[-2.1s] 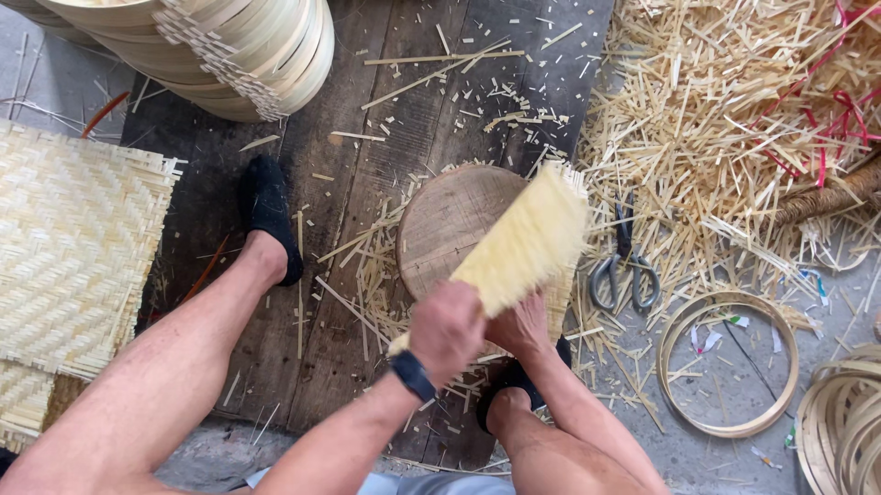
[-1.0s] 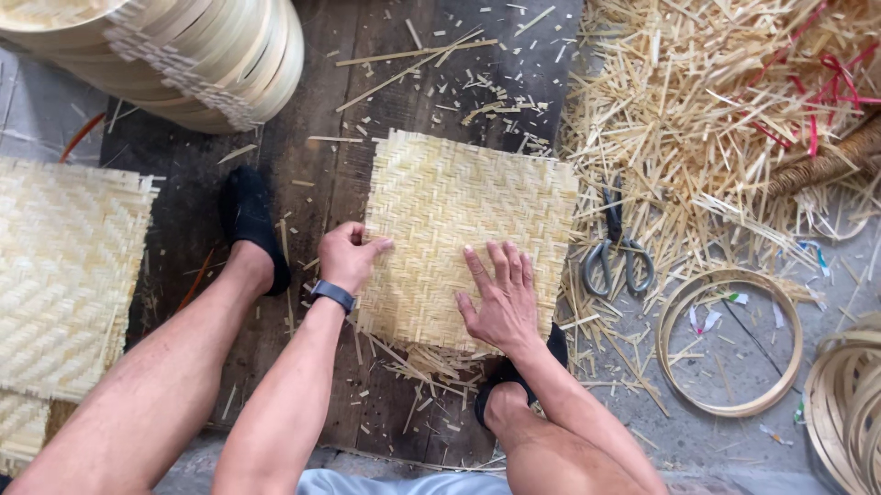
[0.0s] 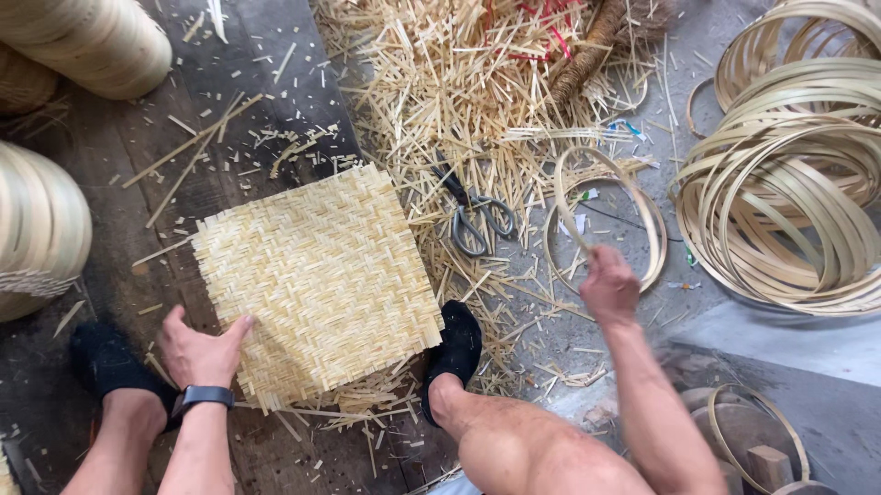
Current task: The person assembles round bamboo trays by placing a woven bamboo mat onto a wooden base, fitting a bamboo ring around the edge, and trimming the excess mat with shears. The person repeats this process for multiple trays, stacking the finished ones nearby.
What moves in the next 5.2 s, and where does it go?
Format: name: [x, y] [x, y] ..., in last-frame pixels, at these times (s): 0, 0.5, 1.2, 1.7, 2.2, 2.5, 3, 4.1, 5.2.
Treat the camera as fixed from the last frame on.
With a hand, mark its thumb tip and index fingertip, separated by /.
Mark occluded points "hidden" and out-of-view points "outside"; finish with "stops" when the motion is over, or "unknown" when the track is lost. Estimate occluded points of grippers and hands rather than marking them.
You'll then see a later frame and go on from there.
woven bamboo mat: [318, 285] [348, 250] [348, 250] [348, 250] [348, 250] [348, 250] [348, 250] [348, 250] [340, 243]
thin bamboo ring: [608, 220] [412, 242] [321, 255] [280, 217] [299, 237] [325, 254] [322, 256] [327, 255] [319, 241]
left hand: [247, 318]/[175, 307] [234, 220]/[280, 217] [157, 257]/[184, 285] [158, 279]/[190, 300] [187, 291]/[196, 269] [252, 293]/[244, 288] [253, 301]/[241, 289] [265, 295]/[250, 285] [283, 174]/[288, 175]
right hand: [594, 257]/[592, 254] [531, 107]/[499, 117] [447, 163]/[458, 214] [424, 193]/[401, 196] [407, 192]/[405, 186] [404, 223]/[403, 200] [400, 225]/[405, 214] [404, 226]/[408, 217] [320, 331]/[309, 288]

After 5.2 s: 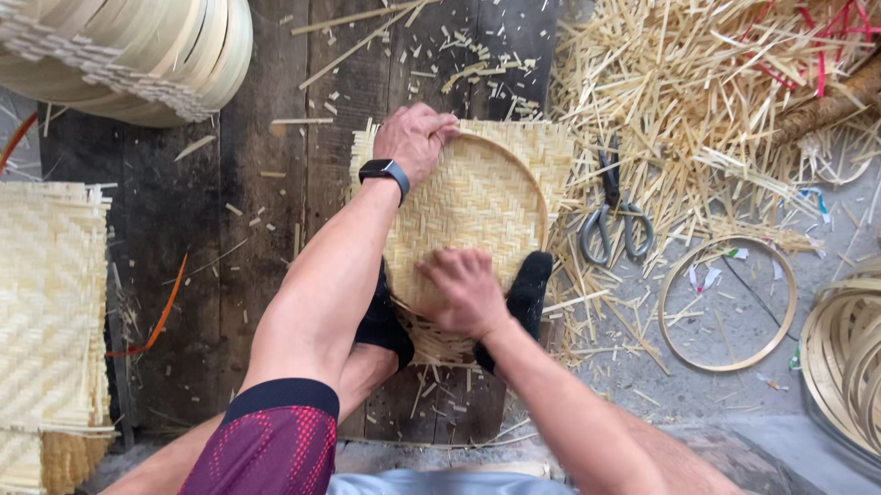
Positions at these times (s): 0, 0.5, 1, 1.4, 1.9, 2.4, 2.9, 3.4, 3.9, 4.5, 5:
woven bamboo mat: [465, 217] [451, 232] [447, 240] [450, 242] [454, 245] [445, 245] [450, 248] [456, 239] [473, 287] [448, 238] [467, 260]
thin bamboo ring: [463, 223] [452, 223] [449, 237] [453, 240] [456, 245] [447, 245] [452, 249] [456, 242] [473, 287] [448, 238] [467, 260]
left hand: [454, 125]/[455, 125] [451, 128]/[445, 141] [453, 136]/[434, 152] [451, 140]/[435, 155] [452, 141]/[429, 140] [367, 193]/[364, 212] [373, 192]/[372, 210] [376, 179]/[375, 202] [360, 226]/[341, 222] [351, 202]/[358, 211] [352, 205]/[375, 219]
right hand: [413, 304]/[422, 257] [474, 137]/[473, 138] [523, 158]/[513, 197] [518, 161]/[517, 194] [532, 138]/[521, 158] [385, 159]/[436, 164] [398, 158]/[438, 124] [408, 320]/[394, 284] [604, 279]/[622, 251] [540, 212]/[517, 221] [572, 240]/[539, 230]

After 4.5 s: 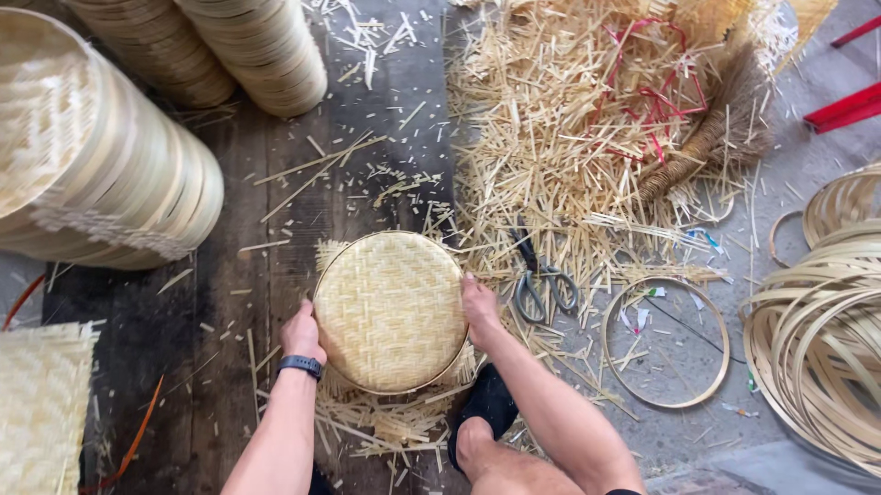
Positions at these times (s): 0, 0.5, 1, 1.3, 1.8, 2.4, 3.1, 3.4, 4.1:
woven bamboo mat: [392, 311] [398, 320] [399, 327] [399, 332] [410, 341] [416, 320] [402, 320] [401, 321] [398, 329]
thin bamboo ring: [392, 311] [398, 320] [399, 327] [399, 332] [410, 341] [416, 320] [402, 320] [401, 321] [398, 329]
round wooden base: hidden [395, 317] [397, 328] [396, 335] [406, 338] [409, 324] [399, 322] stops
metal shears: [537, 275] [537, 275] [537, 275] [537, 275] [539, 282] [537, 302] [487, 322] [480, 301] [494, 302]
left hand: [306, 298]/[316, 306] [297, 295]/[322, 304] [384, 335]/[333, 314] [368, 346]/[335, 309] [426, 324]/[380, 292] [456, 334]/[431, 283] [440, 350]/[434, 295] [437, 352]/[433, 295] [407, 370]/[443, 326]
right hand: [468, 274]/[455, 286] [488, 287]/[462, 286] [409, 318]/[407, 272] [413, 330]/[413, 283] [534, 302]/[552, 290] [546, 330]/[560, 317] [489, 333]/[513, 331] [486, 308]/[509, 292] [497, 309]/[517, 303]

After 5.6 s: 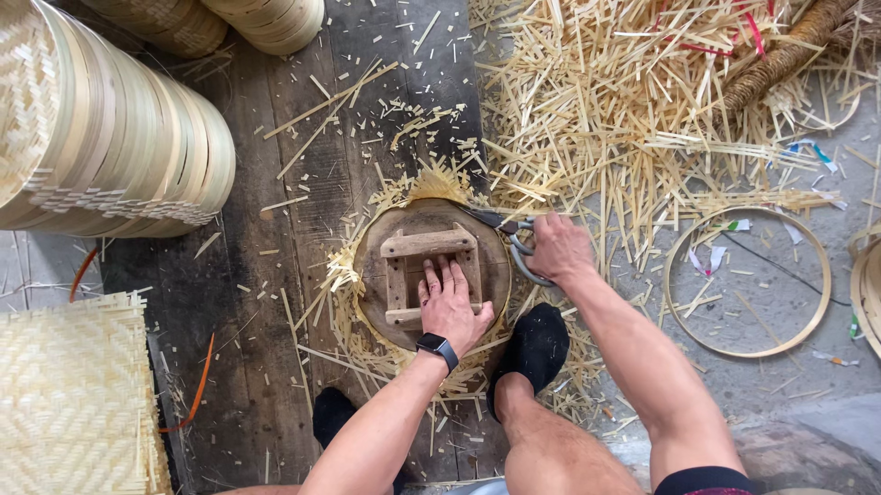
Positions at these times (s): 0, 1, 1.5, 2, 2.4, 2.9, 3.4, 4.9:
metal shears: [512, 232] [516, 233] [524, 227] [496, 229] [492, 232] [487, 227] [489, 235] [508, 243]
left hand: [488, 308]/[451, 262] [451, 344]/[456, 288] [431, 350]/[451, 300] [476, 298]/[426, 249] [472, 314]/[441, 251] [456, 330]/[454, 265] [478, 288]/[426, 258] [449, 344]/[453, 281]
right hand: [534, 245]/[543, 232] [540, 245]/[551, 236] [535, 240]/[555, 236] [523, 242]/[527, 224] [514, 243]/[528, 219] [506, 235]/[524, 218] [514, 249]/[533, 221] [514, 238]/[531, 217]

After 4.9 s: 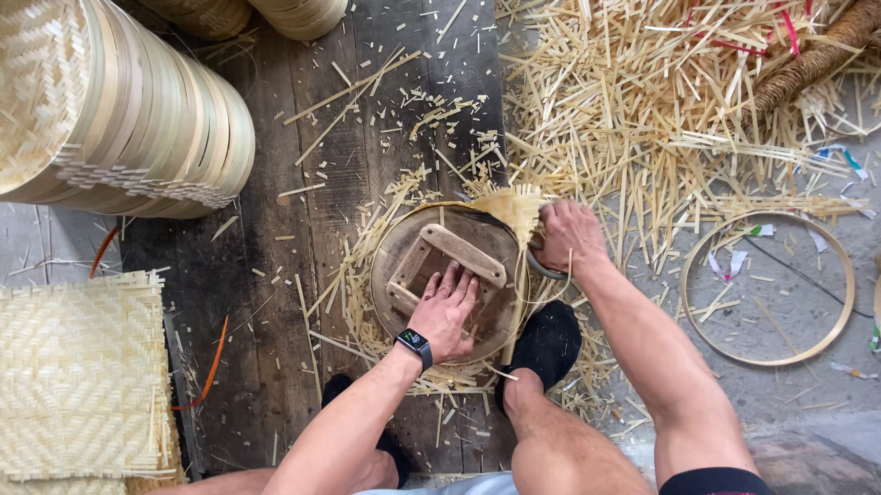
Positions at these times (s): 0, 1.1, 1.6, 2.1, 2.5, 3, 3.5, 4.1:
woven bamboo mat: [449, 283] [451, 289] [447, 291] [449, 293] [455, 296] [460, 297] [449, 291] [448, 288]
thin bamboo ring: [449, 283] [451, 289] [447, 291] [449, 293] [455, 296] [460, 297] [449, 291] [448, 288]
metal shears: [529, 242] [520, 230] [518, 236] [673, 166] [644, 212] stops
left hand: [464, 342]/[471, 279] [441, 335]/[474, 298] [434, 356]/[468, 310] [450, 340]/[469, 311] [476, 219]/[471, 205] [480, 224]/[471, 218] [401, 235]/[395, 230] [376, 290]/[373, 301]
right hand: [535, 237]/[553, 216] [539, 247]/[562, 226] [532, 245]/[558, 234] [639, 188]/[670, 208] [525, 278]/[535, 270] [524, 277]/[531, 275] [519, 285]/[525, 283] [513, 280]/[522, 283]

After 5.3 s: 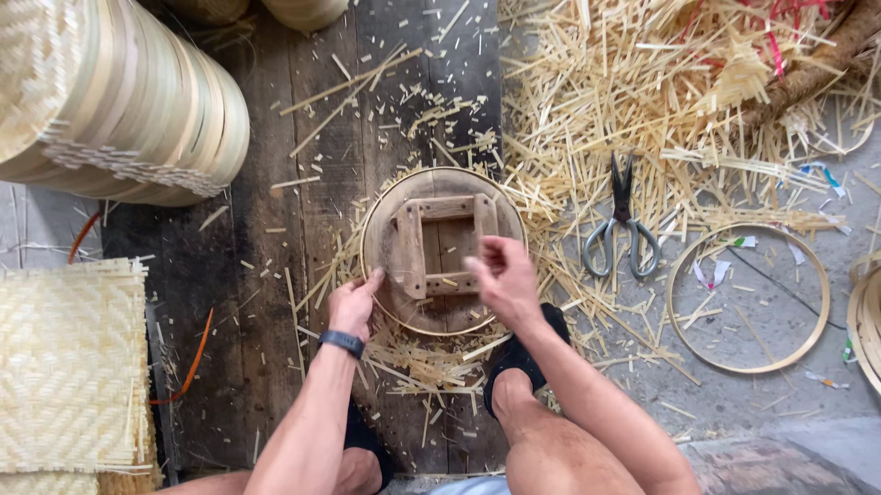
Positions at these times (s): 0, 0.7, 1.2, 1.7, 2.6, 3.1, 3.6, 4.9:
woven bamboo mat: [443, 250] [445, 224] [400, 224] [436, 241] [157, 20] outside outside outside
thin bamboo ring: [443, 250] [445, 224] [400, 224] [436, 241] [157, 20] outside outside outside
round wooden base: [445, 249] [530, 289] [501, 257] [477, 254] [432, 250] stops
left hand: [378, 264]/[375, 272] [396, 255]/[384, 221] [294, 180]/[309, 190] [386, 196]/[355, 183] [172, 144]/[187, 140] [46, 124]/[54, 106] [94, 220]/[32, 185] [143, 357]/[139, 355]
right hand: [471, 260]/[484, 246] [609, 274]/[574, 241] [547, 268]/[492, 274] [518, 299]/[523, 314] [528, 284]/[530, 291] [529, 284]/[530, 286] [533, 280]/[534, 282] [544, 272]/[544, 275]

